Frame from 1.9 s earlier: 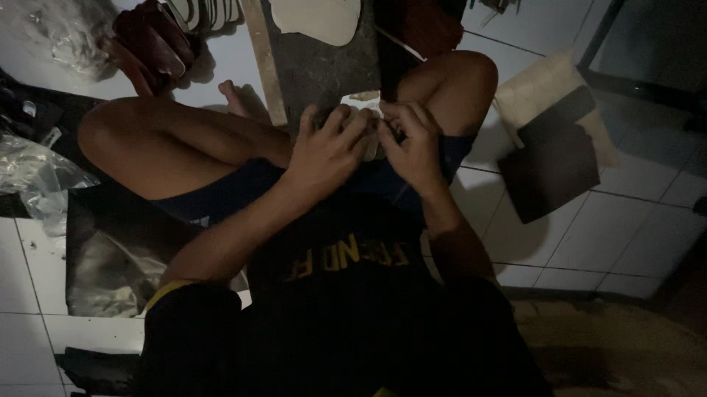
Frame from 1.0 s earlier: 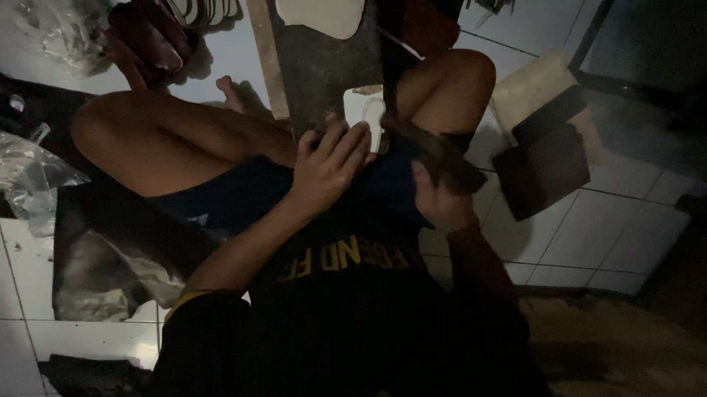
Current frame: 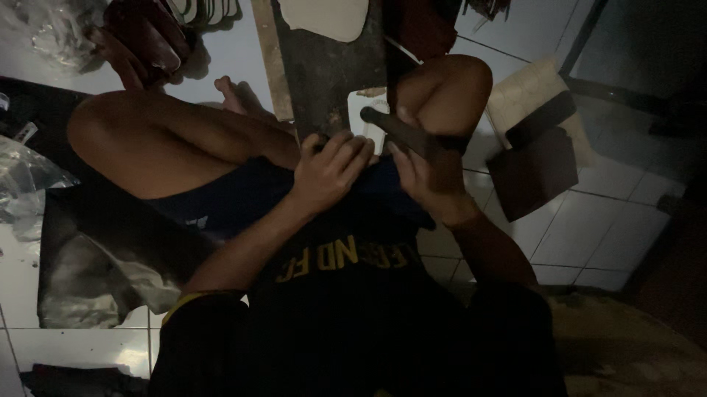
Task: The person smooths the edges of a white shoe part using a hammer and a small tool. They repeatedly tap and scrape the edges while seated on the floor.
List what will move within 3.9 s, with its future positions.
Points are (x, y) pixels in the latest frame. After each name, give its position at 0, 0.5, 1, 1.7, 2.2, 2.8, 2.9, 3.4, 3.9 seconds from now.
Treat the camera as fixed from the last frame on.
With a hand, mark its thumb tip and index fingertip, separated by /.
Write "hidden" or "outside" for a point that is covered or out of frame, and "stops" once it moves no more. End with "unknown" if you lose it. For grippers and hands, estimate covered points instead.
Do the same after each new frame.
dark metal hammer: (407, 132) (409, 129) (437, 123) (420, 130) hidden hidden hidden (439, 173) hidden
white oblong shoe part: (376, 131) (377, 132) (375, 125) (376, 125) (340, 138) hidden hidden hidden hidden
white oblong shoe part: hidden hidden hidden hidden hidden hidden hidden (343, 58) (363, 129)
left hand: (367, 156)/(369, 142) (364, 154)/(359, 156) (371, 158)/(368, 140) (375, 155)/(367, 142) (315, 149)/(317, 139) outside outside (307, 82)/(329, 57) (350, 137)/(356, 110)
right hand: (393, 146)/(396, 114) (395, 137)/(399, 116) (413, 129)/(408, 111) (405, 141)/(408, 133) (425, 199)/(440, 197) (411, 202)/(424, 181) (411, 195)/(421, 178) (419, 168)/(431, 151) (369, 128)/(372, 109)

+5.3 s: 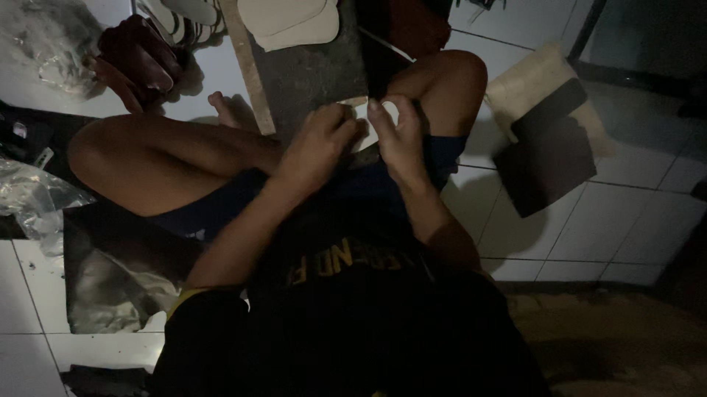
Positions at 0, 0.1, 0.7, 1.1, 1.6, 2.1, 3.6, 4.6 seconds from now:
white oblong shoe part: (372, 121) (373, 122) (387, 121) (379, 137) (380, 137) (383, 140) (387, 148) (379, 152)
left hand: (353, 139)/(361, 123) (350, 140)/(360, 123) (364, 132)/(376, 116) (354, 128)/(360, 120) (360, 133)/(356, 118) (365, 138)/(358, 119) (364, 135)/(356, 123) (363, 136)/(357, 125)
right hand: (373, 101)/(372, 102) (374, 103)/(374, 105) (387, 98)/(392, 89) (374, 120)/(378, 118) (372, 121)/(382, 122) (372, 122)/(380, 121) (373, 125)/(382, 124) (373, 124)/(385, 125)

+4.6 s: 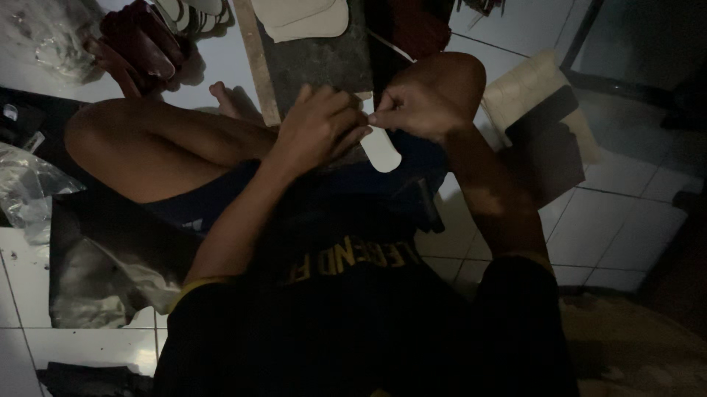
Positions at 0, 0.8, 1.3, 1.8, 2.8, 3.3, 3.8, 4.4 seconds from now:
white oblong shoe part: (380, 149) (370, 153) (365, 155) (361, 157) (357, 153) (357, 149) (360, 146) (362, 145)
left hand: (366, 132)/(361, 121) (364, 134)/(357, 120) (364, 134)/(360, 119) (362, 133)/(358, 121) (365, 135)/(357, 125) (364, 139)/(358, 129) (358, 143)/(360, 133) (353, 145)/(361, 135)

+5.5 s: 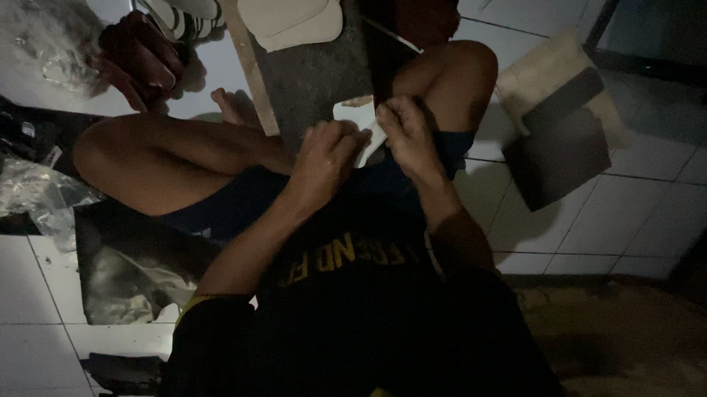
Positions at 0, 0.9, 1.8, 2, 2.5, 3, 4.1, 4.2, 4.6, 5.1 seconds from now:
dark metal hammer: hidden hidden (378, 144) (389, 137) (413, 122) (399, 110) hidden hidden (426, 203) (426, 203)
white oblong shoe part: (371, 141) (380, 127) (355, 142) (356, 138) (359, 126) (360, 124) (380, 134) (383, 135) stops
left hand: (360, 148)/(367, 133) (357, 146)/(367, 129) (347, 153)/(341, 148) (348, 155)/(344, 144) (343, 160)/(343, 151) (346, 155)/(353, 133) (346, 142)/(375, 120) (349, 134)/(364, 110) (362, 138)/(356, 121) (362, 139)/(355, 123)
right hand: (381, 106)/(377, 112) (398, 93)/(390, 98) (373, 154)/(366, 125) (377, 148)/(376, 113) (389, 135)/(380, 120) (388, 133)/(390, 124) (421, 164)/(430, 146) (401, 135)/(405, 118) (370, 125)/(379, 128) (371, 123)/(382, 125)

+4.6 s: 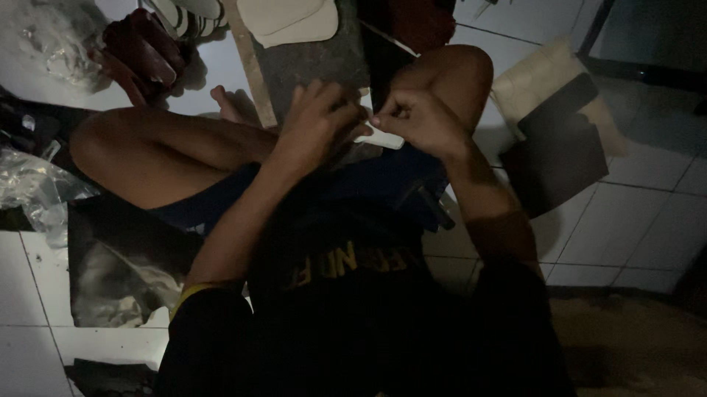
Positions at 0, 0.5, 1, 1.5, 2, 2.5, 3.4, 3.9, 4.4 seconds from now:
white oblong shoe part: (380, 137) (385, 136) (385, 137) (385, 139) (386, 142) (382, 147) (374, 152) stops

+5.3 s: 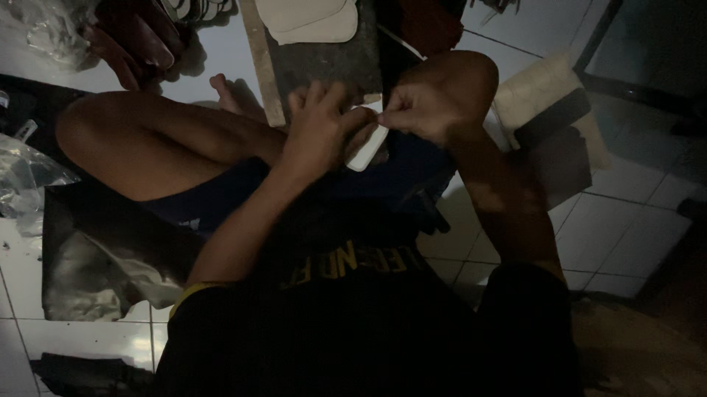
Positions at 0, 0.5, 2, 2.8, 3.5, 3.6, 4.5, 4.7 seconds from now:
white oblong shoe part: (367, 148) (365, 146) (374, 136) (373, 139) (371, 136) (371, 134) (374, 120) (389, 117)
left hand: (369, 130)/(370, 116) (367, 132)/(368, 117) (361, 134)/(361, 128) (363, 142)/(365, 126) (351, 144)/(358, 126) (346, 135)/(353, 117) (365, 154)/(365, 143) (364, 155)/(359, 131)
right hand: (380, 120)/(391, 123) (382, 119)/(392, 123) (386, 118)/(388, 119) (378, 122)/(383, 108) (378, 121)/(382, 104) (377, 120)/(381, 106) (385, 124)/(380, 99) (402, 129)/(413, 97)

